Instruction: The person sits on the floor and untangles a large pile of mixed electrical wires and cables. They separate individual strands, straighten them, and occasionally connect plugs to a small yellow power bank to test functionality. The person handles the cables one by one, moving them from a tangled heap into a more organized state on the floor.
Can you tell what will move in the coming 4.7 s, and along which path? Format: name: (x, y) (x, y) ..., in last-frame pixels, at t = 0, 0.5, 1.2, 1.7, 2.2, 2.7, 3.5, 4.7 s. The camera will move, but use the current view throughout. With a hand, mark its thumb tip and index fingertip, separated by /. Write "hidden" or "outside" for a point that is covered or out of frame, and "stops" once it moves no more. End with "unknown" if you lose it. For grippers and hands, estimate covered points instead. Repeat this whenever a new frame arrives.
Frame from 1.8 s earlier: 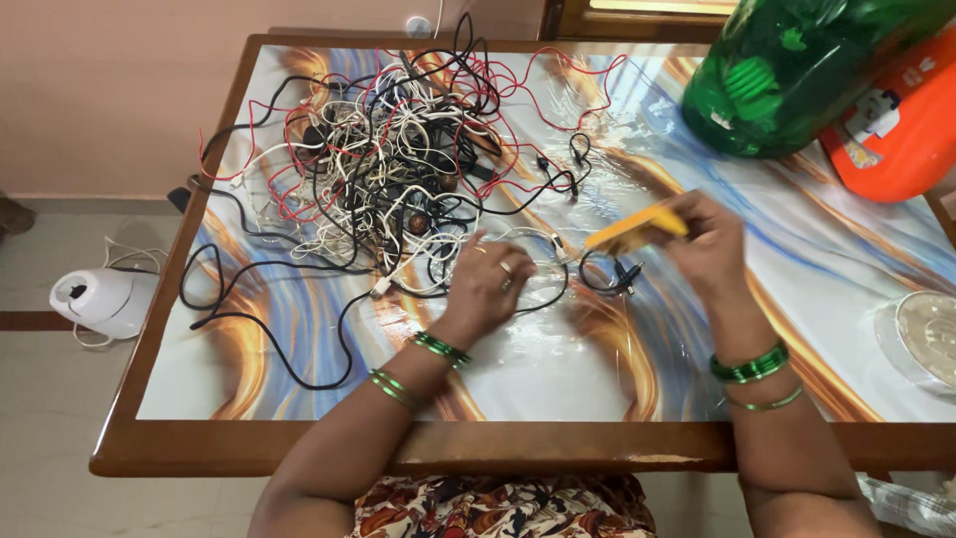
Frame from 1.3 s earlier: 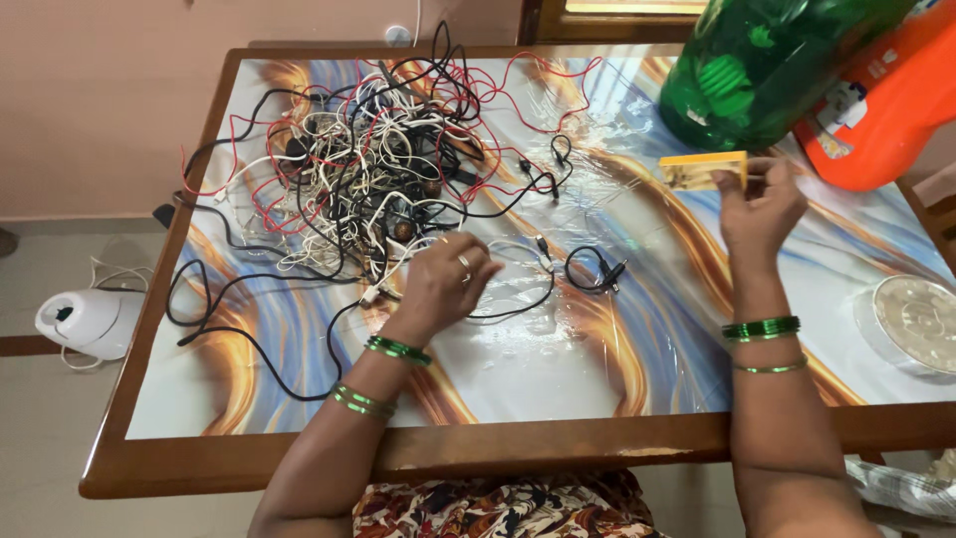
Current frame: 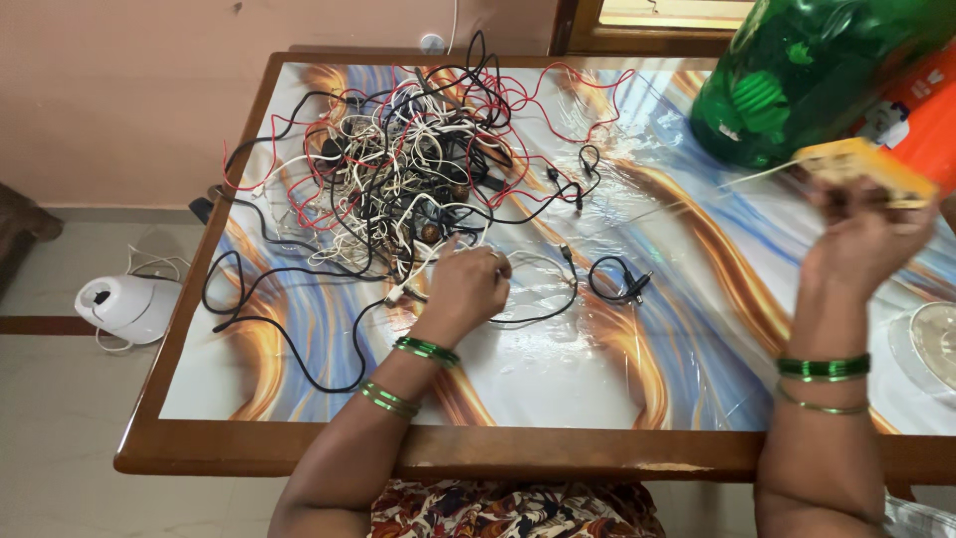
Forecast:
yellow battery holder with thin wire: (863, 172) (948, 200) (568, 268) (487, 211) (555, 257) (526, 253) (560, 266) (577, 314)
left hand: (502, 276)/(504, 277) (381, 199)/(389, 187) (550, 277)/(551, 259) (468, 221)/(463, 209) (530, 268)/(528, 248) (504, 255)/(506, 239) (534, 263)/(528, 254) (539, 309)/(569, 274)
right hand: (870, 170)/(891, 172) outside (584, 269)/(585, 258) (548, 327)/(531, 316) (535, 334)/(505, 313) (590, 295)/(595, 280) (558, 309)/(550, 304) (591, 279)/(586, 276)

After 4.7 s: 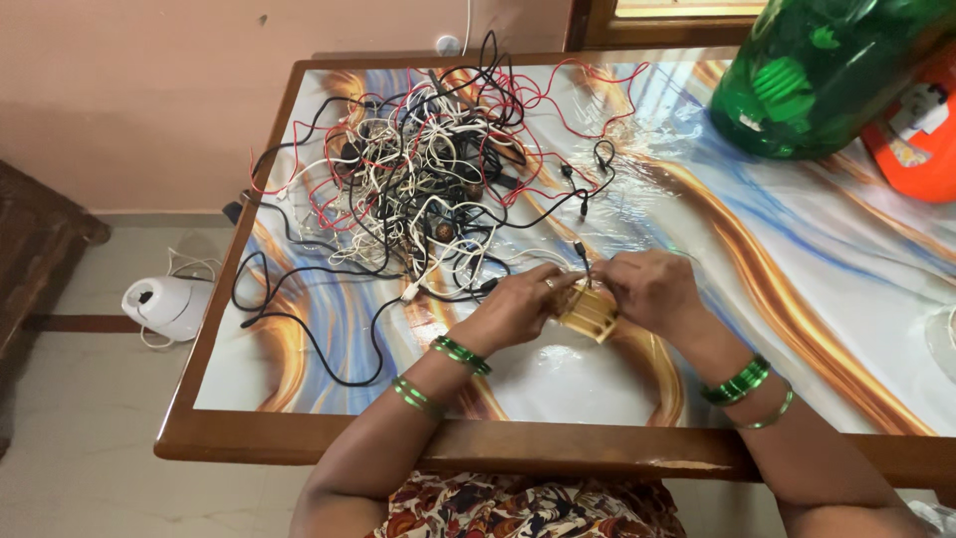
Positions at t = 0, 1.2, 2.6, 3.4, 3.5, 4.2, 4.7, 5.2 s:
yellow battery holder with thin wire: (589, 312) (584, 329) (404, 194) (459, 211) (432, 201) (498, 225) (463, 212) (482, 217)
left hand: (552, 307)/(581, 273) (547, 313)/(578, 287) (376, 197)/(385, 184) (428, 201)/(441, 193) (398, 195)/(413, 186) (466, 212)/(481, 204) (432, 202)/(439, 191) (450, 202)/(461, 197)
right hand: (603, 277)/(598, 274) (600, 287)/(596, 281) (609, 258)/(602, 249) (587, 288)/(581, 279) (601, 275)/(595, 266) (517, 314)/(511, 278) (526, 296)/(532, 287) (525, 298)/(501, 292)

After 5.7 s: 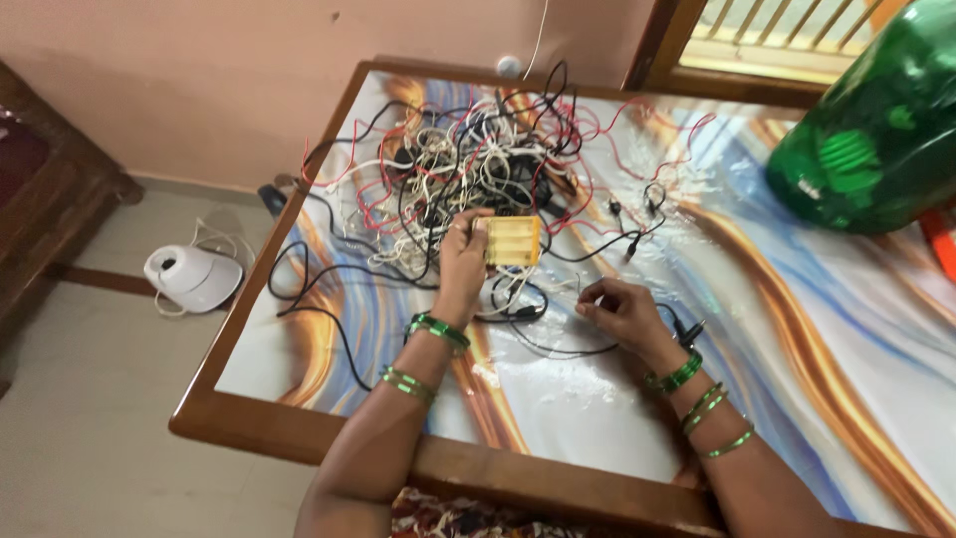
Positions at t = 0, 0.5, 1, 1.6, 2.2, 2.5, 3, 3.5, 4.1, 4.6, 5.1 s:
yellow battery holder with thin wire: (511, 241) (526, 251) (572, 270) (562, 294) (603, 265) (586, 248) (580, 259) (581, 310) (600, 279) (589, 280) (577, 275)
left hand: (483, 225)/(492, 215) (498, 229)/(509, 225) (538, 258)/(547, 253) (543, 255)/(543, 251) (580, 298)/(573, 243) (572, 288)/(553, 228) (567, 287)/(553, 234) (561, 329)/(577, 276) (571, 305)/(580, 255) (585, 321)/(574, 253) (582, 310)/(562, 242)
right hand: (583, 310)/(586, 305) (644, 268)/(641, 262) (551, 336)/(542, 295) (545, 344)/(537, 328) (596, 301)/(589, 297) (595, 303)/(591, 287) (578, 315)/(579, 310) (612, 305)/(604, 296) (598, 305)/(591, 295) (598, 314)/(595, 306) (590, 310)/(588, 302)

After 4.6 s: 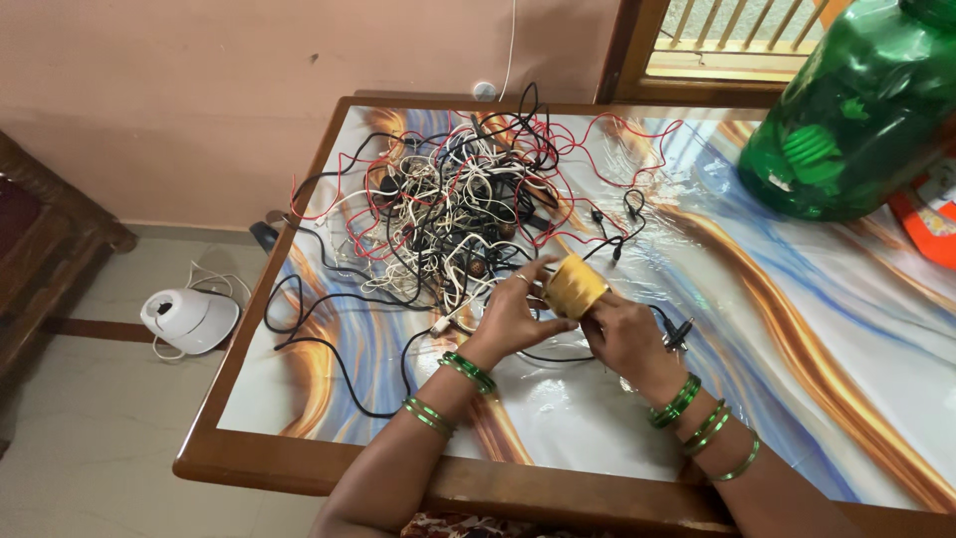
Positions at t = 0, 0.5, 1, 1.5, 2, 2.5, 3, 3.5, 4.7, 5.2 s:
left hand: (572, 326)/(557, 262) (568, 316)/(544, 251) (562, 342)/(558, 273) (566, 330)/(561, 265) (568, 331)/(560, 259) (568, 330)/(556, 255) (566, 336)/(565, 260) (558, 329)/(565, 261) (565, 322)/(567, 286) (570, 322)/(573, 295)
right hand: (585, 319)/(582, 311) (577, 316)/(575, 308) (576, 322)/(578, 315) (573, 302)/(595, 279) (573, 302)/(579, 288) (568, 315)/(564, 302) (564, 318)/(562, 303) (564, 319)/(572, 308) (576, 308)/(570, 305) (572, 317)/(568, 306)

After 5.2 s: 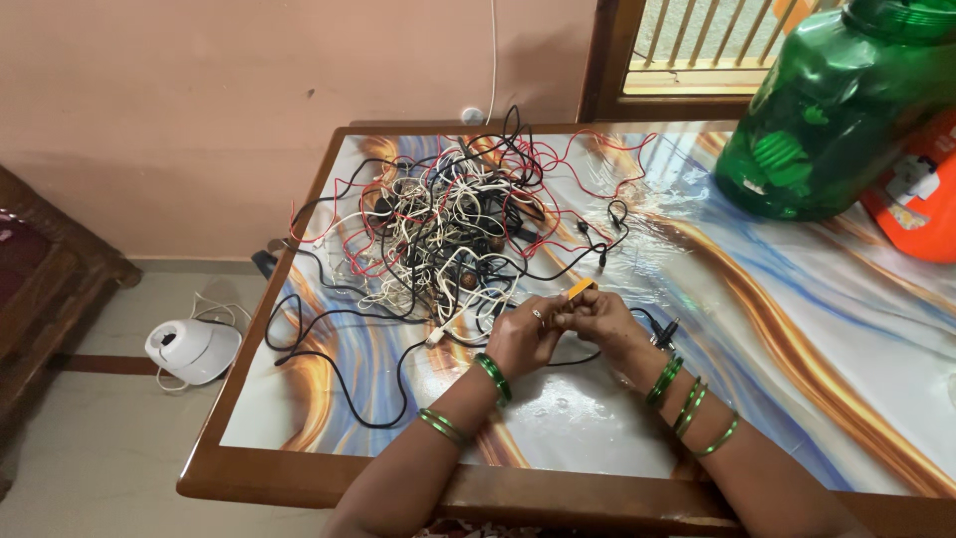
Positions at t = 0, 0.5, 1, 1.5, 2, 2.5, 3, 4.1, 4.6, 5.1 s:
right hand: (562, 321)/(559, 312) (561, 317)/(561, 311) (558, 322)/(553, 318) (562, 325)/(557, 319) (562, 318)/(565, 307) (562, 318)/(568, 290) (564, 312)/(566, 296) (561, 324)/(560, 313) (556, 333)/(565, 318) (558, 317)/(555, 315)

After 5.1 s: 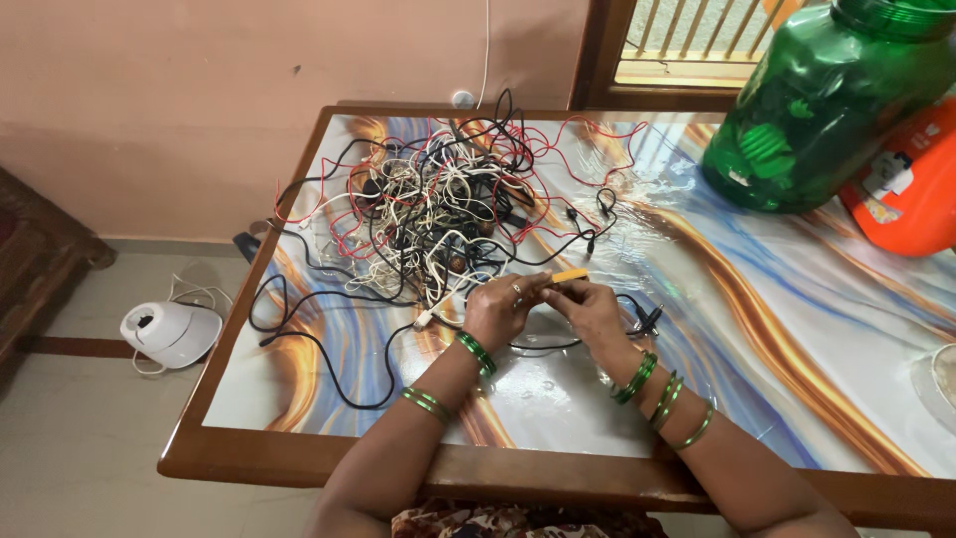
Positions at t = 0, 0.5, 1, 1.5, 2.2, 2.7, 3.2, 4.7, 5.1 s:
yellow battery holder with thin wire: (568, 279) (569, 275) (546, 276) (720, 151) outside (831, 93) stops
small coiled black cable: (638, 315) (638, 315) (638, 315) (638, 315) (638, 315) (638, 315) (618, 315) (564, 364) (599, 349)
left hand: (540, 296)/(549, 273) (543, 302)/(549, 273) (530, 289)/(525, 257) (559, 330)/(548, 269) (579, 325)/(569, 282) (554, 304)/(547, 281) (558, 315)/(548, 292) (547, 310)/(559, 313) (576, 350)/(586, 358)
right hand: (547, 294)/(545, 292) (547, 297)/(547, 294) (575, 281)/(591, 254) (747, 158)/(759, 157) outside unknown

